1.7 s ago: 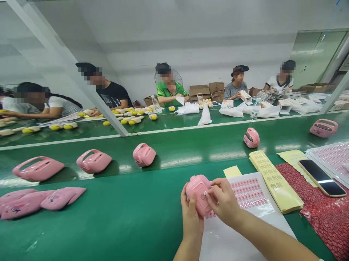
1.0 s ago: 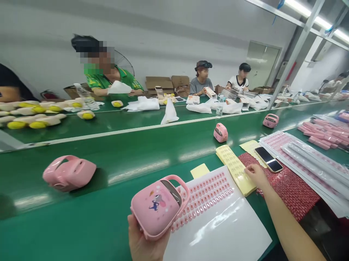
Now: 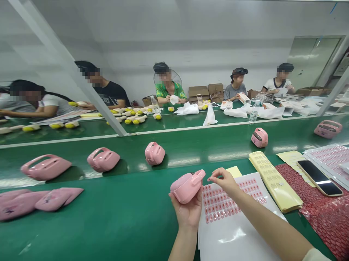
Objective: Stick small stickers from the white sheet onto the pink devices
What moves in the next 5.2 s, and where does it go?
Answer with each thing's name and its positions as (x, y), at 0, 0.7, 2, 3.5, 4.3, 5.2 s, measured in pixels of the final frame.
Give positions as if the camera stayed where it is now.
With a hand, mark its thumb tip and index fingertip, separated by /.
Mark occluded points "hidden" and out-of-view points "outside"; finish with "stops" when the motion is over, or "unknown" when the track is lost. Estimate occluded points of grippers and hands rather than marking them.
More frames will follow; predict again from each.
pink device with handle: (187, 186) (191, 188) (191, 186) (220, 194) (224, 202) (241, 140)
left hand: (173, 194)/(186, 175) (178, 195)/(191, 179) (177, 190)/(184, 178) (226, 208)/(209, 183) (230, 219)/(214, 192) (227, 208)/(231, 198)
right hand: (209, 179)/(209, 181) (202, 182)/(204, 183) (211, 178)/(211, 179) (223, 196)/(214, 191) (219, 180)/(219, 184) (211, 141)/(215, 135)

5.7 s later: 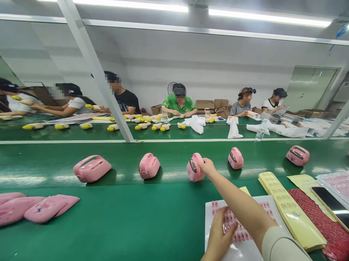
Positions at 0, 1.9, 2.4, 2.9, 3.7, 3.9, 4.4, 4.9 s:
pink device with handle: (195, 167) hidden (230, 219) (229, 218) (204, 211) (193, 212) (196, 211) (199, 215)
right hand: (196, 161)/(197, 162) (224, 217)/(229, 221) (224, 216)/(227, 220) (243, 212)/(243, 217) (273, 203)/(269, 201) (223, 204)/(219, 197) (209, 195)/(210, 198) (203, 206)/(206, 209)

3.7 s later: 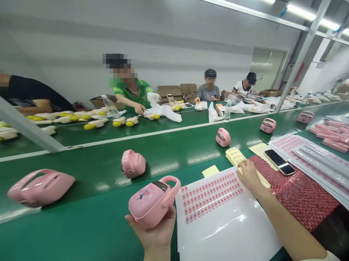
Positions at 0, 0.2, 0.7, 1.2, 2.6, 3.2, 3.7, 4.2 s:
pink device with handle: (153, 202) (144, 204) (155, 199) (160, 202) (177, 193) (199, 199) (203, 201) (203, 198)
left hand: (126, 224)/(148, 192) (120, 226)/(143, 192) (133, 214)/(153, 190) (142, 209)/(161, 190) (190, 201)/(163, 186) (206, 210)/(191, 188) (209, 213)/(195, 190) (211, 212)/(195, 188)
right hand: (237, 171)/(234, 170) (195, 185)/(190, 180) (177, 183)/(178, 185) (169, 195)/(172, 196) (191, 166)/(190, 169) (197, 193)/(199, 195) (203, 193)/(203, 197) (205, 202)/(201, 176)

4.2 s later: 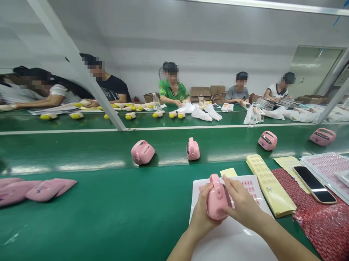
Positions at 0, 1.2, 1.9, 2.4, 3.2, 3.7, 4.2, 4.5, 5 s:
pink device with handle: (218, 198) (217, 149) (244, 142) stops
pink device with handle: (193, 149) (193, 149) (202, 148) (204, 193) (193, 191) (192, 190) (179, 189) (194, 192) (205, 194)
left hand: (224, 214)/(213, 186) (225, 211)/(223, 194) (223, 209)/(223, 193) (180, 208)/(190, 189) (176, 185)/(187, 180) (180, 186)/(187, 179) (161, 186)/(177, 177) (183, 188)/(187, 179) (197, 188)/(193, 179)
right hand: (220, 203)/(220, 176) (227, 147)/(229, 147) (201, 150)/(203, 148) (219, 187)/(220, 190) (269, 187)/(270, 191) (270, 187)/(271, 190) (269, 188)/(271, 192) (259, 184)/(260, 189) (209, 197)/(212, 198)

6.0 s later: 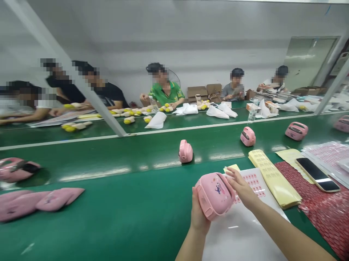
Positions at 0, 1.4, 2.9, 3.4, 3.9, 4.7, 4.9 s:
pink device with handle: (215, 194) (157, 204) hidden (156, 204) stops
pink device with handle: (185, 152) (195, 150) hidden hidden (199, 204) stops
left hand: (194, 185)/(212, 178) (168, 202)/(134, 202) unknown
right hand: (227, 178)/(224, 170) (194, 146)/(198, 144) (278, 174)/(279, 177) (278, 172)/(279, 176) (274, 168)/(275, 173) (205, 199)/(208, 201) (205, 199)/(208, 202)

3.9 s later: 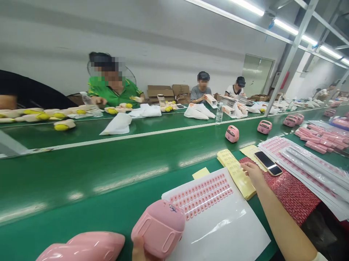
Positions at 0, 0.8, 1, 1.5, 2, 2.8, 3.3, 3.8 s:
pink device with handle: (159, 228) (165, 223) (163, 224) (160, 226) (165, 230) (168, 223) (146, 179) (142, 188)
left hand: (138, 231)/(153, 211) (147, 226)/(152, 212) (147, 226)/(151, 213) (146, 227)/(152, 212) (145, 230)/(151, 214) (135, 244)/(170, 209) (175, 211)/(166, 202) (176, 209)/(167, 203)
right hand: (239, 164)/(241, 169) (169, 218)/(173, 219) (169, 218)/(172, 221) (168, 227)/(170, 230) (241, 158)/(243, 162) (196, 195)/(198, 206) (156, 168)/(158, 169) (159, 182)/(159, 177)

